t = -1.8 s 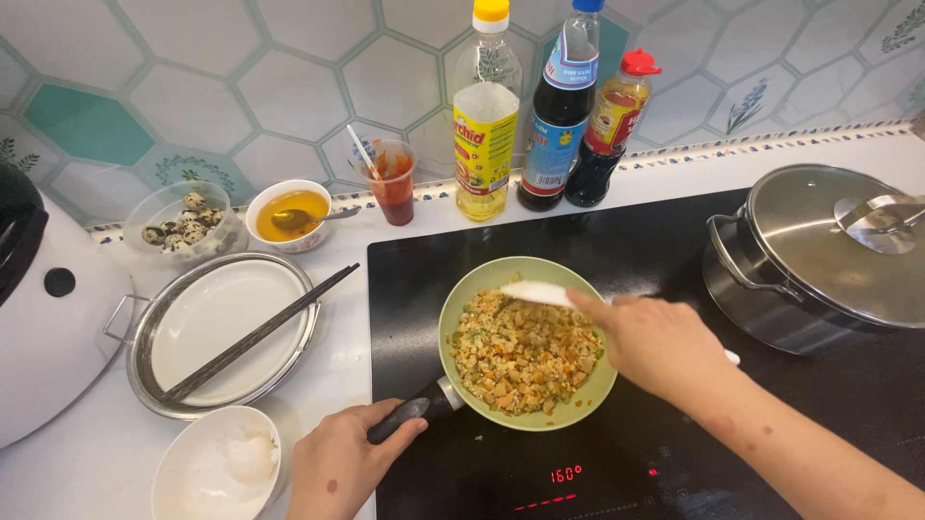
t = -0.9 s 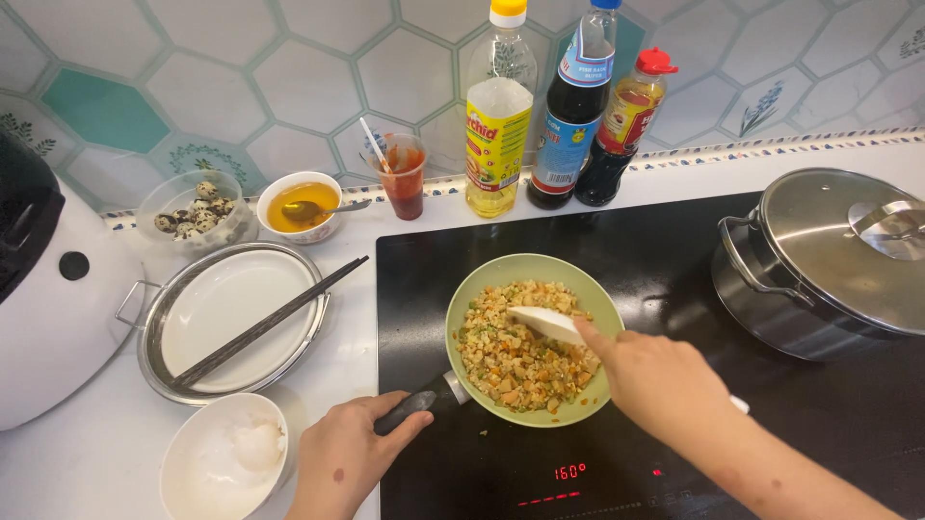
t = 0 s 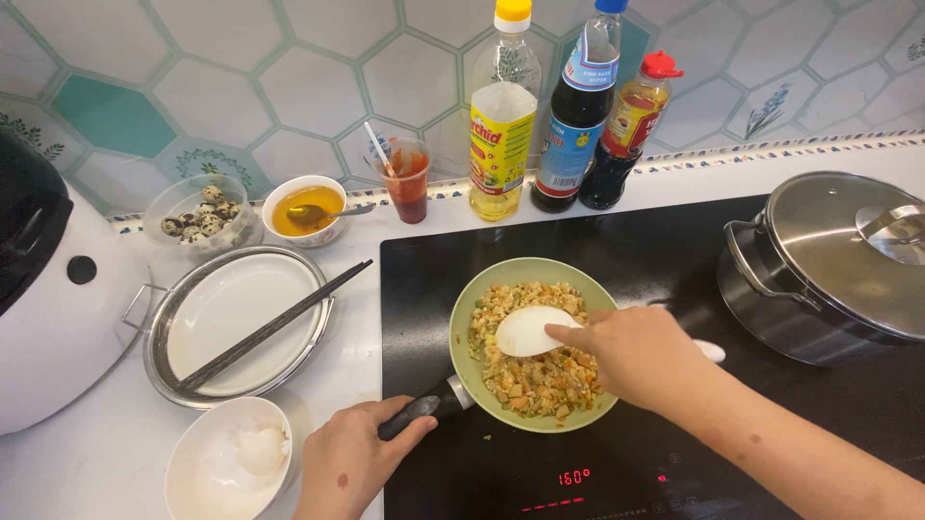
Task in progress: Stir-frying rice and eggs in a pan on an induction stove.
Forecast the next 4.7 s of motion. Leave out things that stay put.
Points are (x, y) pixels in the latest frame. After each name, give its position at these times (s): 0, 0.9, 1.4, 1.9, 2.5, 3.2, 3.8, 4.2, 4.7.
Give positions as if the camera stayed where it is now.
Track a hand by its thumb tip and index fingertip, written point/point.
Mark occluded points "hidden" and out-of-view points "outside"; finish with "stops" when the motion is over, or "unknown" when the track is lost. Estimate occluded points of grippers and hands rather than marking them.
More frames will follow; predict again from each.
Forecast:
white plastic rice paddle: (543, 332) (561, 326) (571, 374) (594, 355) (604, 356) (580, 322) (571, 281) (536, 305) (548, 311)
right hand: (612, 352)/(553, 320) (636, 360)/(575, 322) (658, 392)/(596, 377) (661, 363)/(606, 346) (681, 366)/(626, 349) (658, 339)/(596, 303) (624, 321)/(588, 274) (604, 316)/(554, 288) (613, 331)/(555, 311)

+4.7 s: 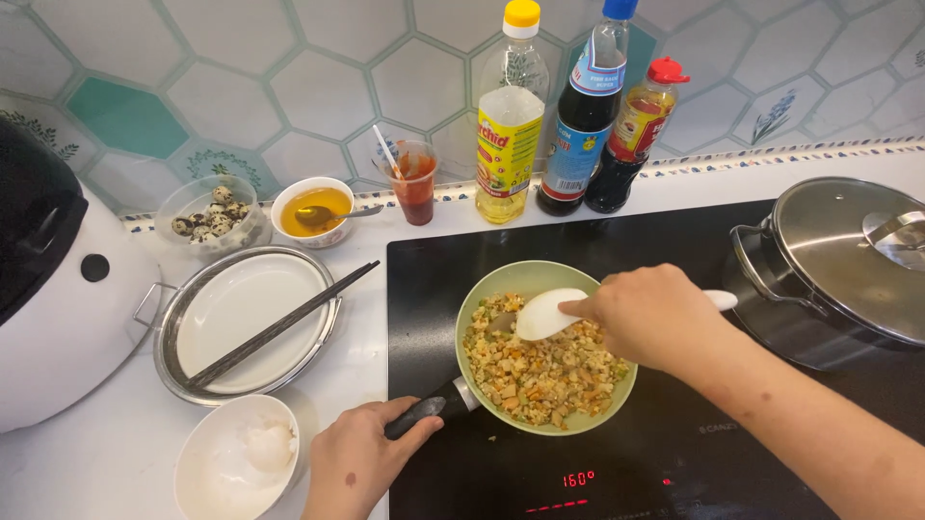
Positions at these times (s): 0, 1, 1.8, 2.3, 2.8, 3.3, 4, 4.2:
white plastic rice paddle: (555, 312) (541, 363) (539, 332) (540, 308) (529, 328) (549, 378) (568, 339) (582, 305)
right hand: (620, 332)/(562, 311) (601, 383)/(565, 362) (612, 355)/(562, 322) (612, 330)/(564, 293) (607, 345)/(547, 318) (626, 391)/(580, 372) (640, 358)/(586, 338) (653, 336)/(601, 296)

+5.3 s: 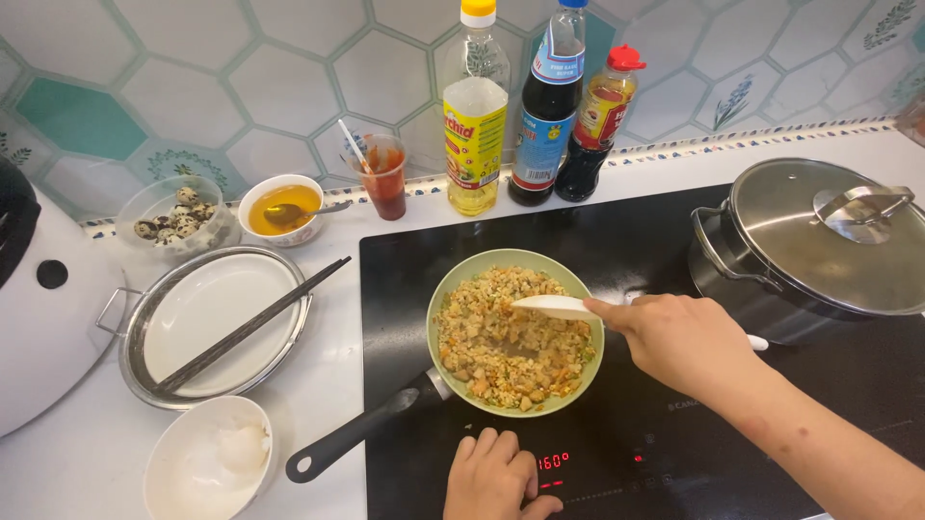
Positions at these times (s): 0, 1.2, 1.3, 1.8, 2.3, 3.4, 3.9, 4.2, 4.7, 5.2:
white plastic rice paddle: (561, 306) (505, 304) (509, 313) (545, 275) (512, 309) (519, 308) (511, 275) (509, 315) (514, 288) (518, 335)
left hand: (552, 515)/(521, 499) (409, 420)/(388, 401) stops
right hand: (638, 328)/(585, 297) (577, 315)/(525, 284) (588, 332)/(531, 306) (605, 306)/(574, 270) (586, 331)/(531, 302) (584, 333)/(539, 297) (580, 291)/(530, 273) (588, 325)/(534, 305) (584, 307)/(538, 276) (591, 356)/(532, 320)

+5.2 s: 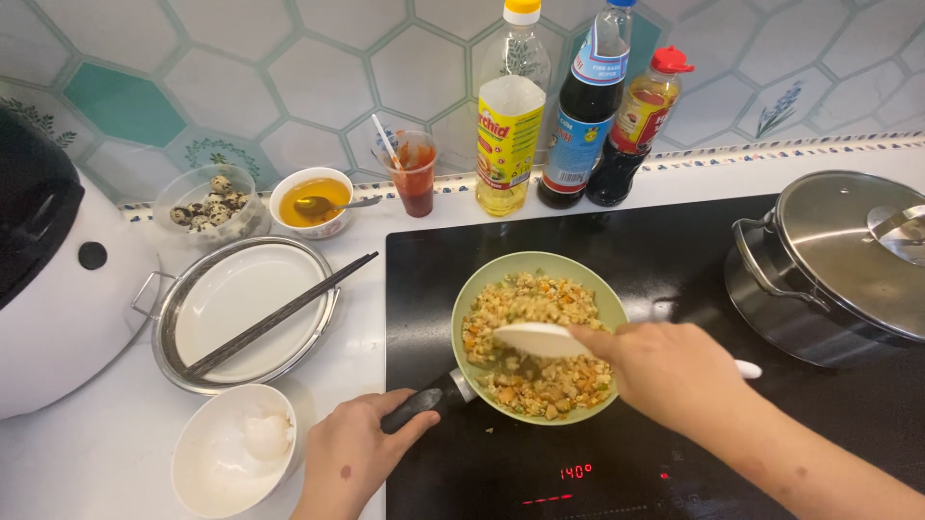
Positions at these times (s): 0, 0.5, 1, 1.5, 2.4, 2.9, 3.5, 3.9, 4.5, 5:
white plastic rice paddle: (546, 339) (558, 350) (563, 322) (572, 338) (593, 281) (562, 307) (531, 272) (548, 287) (559, 281) (533, 356)
right hand: (623, 365)/(562, 325) (647, 361)/(584, 322) (653, 340)/(590, 306) (665, 344)/(598, 330) (663, 316)/(613, 273) (640, 340)/(596, 297) (606, 309)/(554, 275) (626, 317)/(573, 281) (625, 325)/(581, 279) (616, 376)/(558, 341)

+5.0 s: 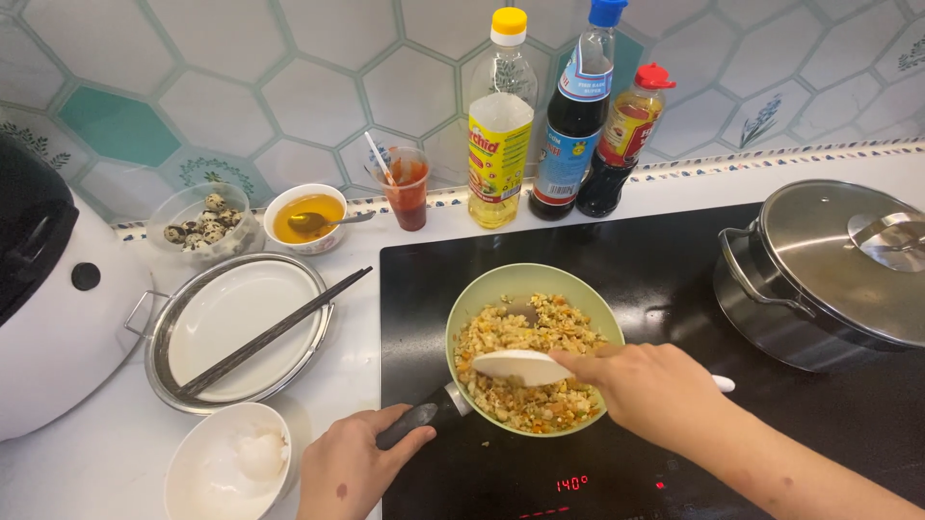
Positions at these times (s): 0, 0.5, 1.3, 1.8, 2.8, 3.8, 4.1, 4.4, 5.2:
white plastic rice paddle: (528, 367) (539, 356) (550, 333) (511, 341) (527, 355) (539, 295) (557, 277) (555, 291) (576, 347)
right hand: (609, 385)/(551, 352) (630, 380)/(572, 338) (626, 354)/(576, 316) (578, 363)/(516, 324) (598, 374)/(544, 340) (606, 322)/(568, 282) (607, 312)/(574, 274) (620, 335)/(579, 290) (661, 350)/(588, 336)

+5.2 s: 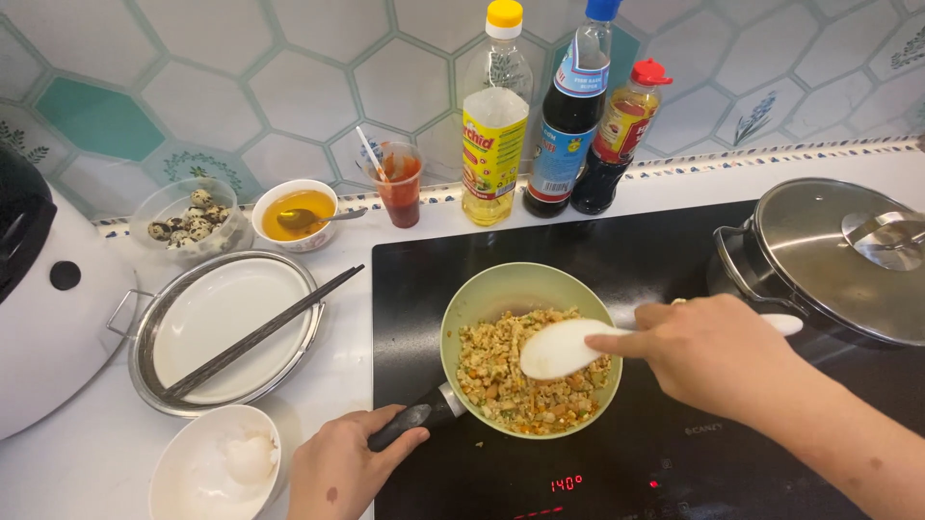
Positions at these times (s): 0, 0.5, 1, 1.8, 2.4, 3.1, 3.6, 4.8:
white plastic rice paddle: (569, 347) (557, 327) (559, 335) (573, 368) (533, 382) (529, 374) (519, 347) (529, 366)
right hand: (654, 349)/(582, 335) (635, 346)/(580, 321) (635, 346)/(573, 328) (640, 364)/(597, 354) (606, 396)/(554, 370) (591, 384)/(552, 356) (596, 361)/(540, 342) (605, 382)/(557, 354)

